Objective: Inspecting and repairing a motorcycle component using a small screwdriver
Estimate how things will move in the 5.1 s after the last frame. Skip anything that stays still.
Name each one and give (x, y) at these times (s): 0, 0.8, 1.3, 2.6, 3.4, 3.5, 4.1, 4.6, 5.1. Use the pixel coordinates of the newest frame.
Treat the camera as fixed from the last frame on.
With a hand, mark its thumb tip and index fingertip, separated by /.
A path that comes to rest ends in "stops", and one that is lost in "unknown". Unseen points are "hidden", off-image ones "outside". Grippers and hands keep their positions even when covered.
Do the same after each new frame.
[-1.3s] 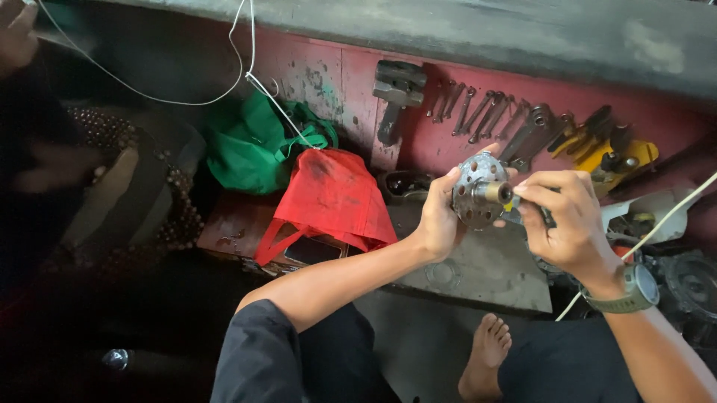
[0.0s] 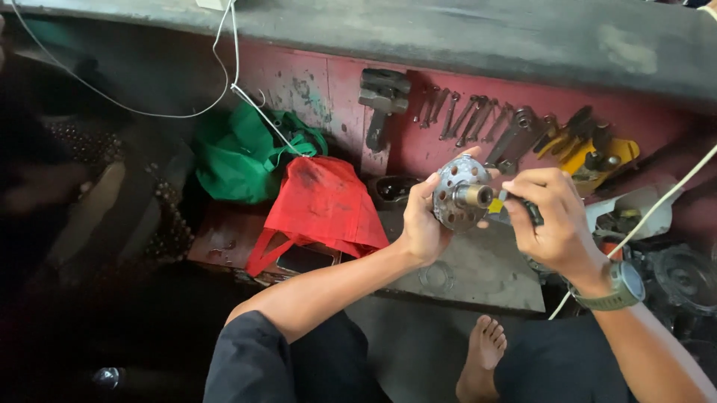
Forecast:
round perforated metal component with shaft: (464, 195) (462, 195) (459, 197) (462, 199) (461, 249) (455, 254) (441, 260) (436, 252) (436, 253)
small dark-handled screwdriver: (530, 209) (518, 207) (517, 202) (503, 209) hidden hidden hidden hidden (452, 236)
left hand: (434, 173)/(475, 147) (434, 172)/(475, 148) (432, 174)/(476, 149) (442, 175)/(478, 159) (438, 167)/(440, 145) (432, 162)/(437, 142) (436, 161)/(453, 144) stops
right hand: (510, 200)/(510, 183) (506, 203)/(505, 185) (504, 201)/(502, 183) (479, 221)/(484, 181) (462, 255)/(463, 243) (459, 256)/(463, 245) (442, 261)/(446, 248) (439, 250)/(446, 242) (444, 236)/(458, 231)

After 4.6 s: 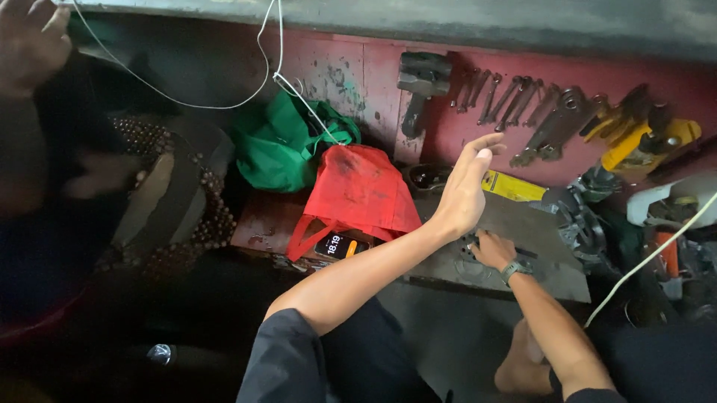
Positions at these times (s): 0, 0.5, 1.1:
right hand: (473, 244)/(480, 236) (479, 230)/(494, 225) (512, 221)/(527, 215)

